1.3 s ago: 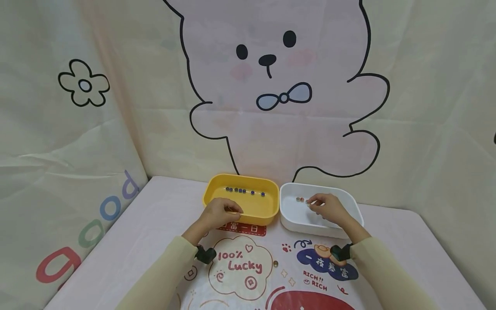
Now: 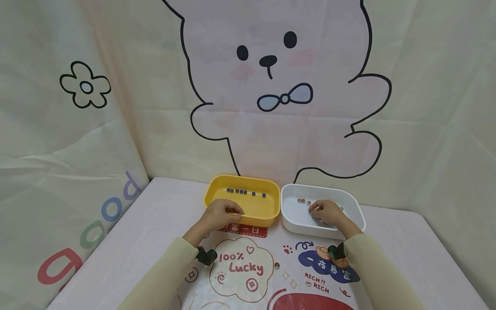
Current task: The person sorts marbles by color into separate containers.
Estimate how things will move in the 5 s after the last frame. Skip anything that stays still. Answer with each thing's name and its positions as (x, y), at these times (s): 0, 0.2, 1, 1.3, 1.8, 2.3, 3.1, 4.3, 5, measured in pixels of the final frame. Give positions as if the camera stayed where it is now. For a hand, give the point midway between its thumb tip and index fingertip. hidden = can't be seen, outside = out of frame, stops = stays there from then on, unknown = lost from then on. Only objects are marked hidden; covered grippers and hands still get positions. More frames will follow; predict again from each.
amber glass marble: (311, 213) (305, 204) stops
right hand: (315, 214) (314, 212) (319, 211) (318, 211) (314, 218) (297, 237) (279, 263) (278, 269) (280, 265)

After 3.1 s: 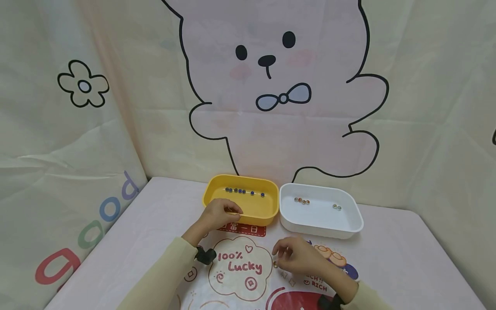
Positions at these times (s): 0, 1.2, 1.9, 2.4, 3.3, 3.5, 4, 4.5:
amber glass marble: (275, 263) (275, 263) (276, 261) (281, 247) (302, 217) (306, 214) stops
right hand: (278, 262) (277, 268) (279, 263) (284, 248) (307, 220) (310, 217) stops

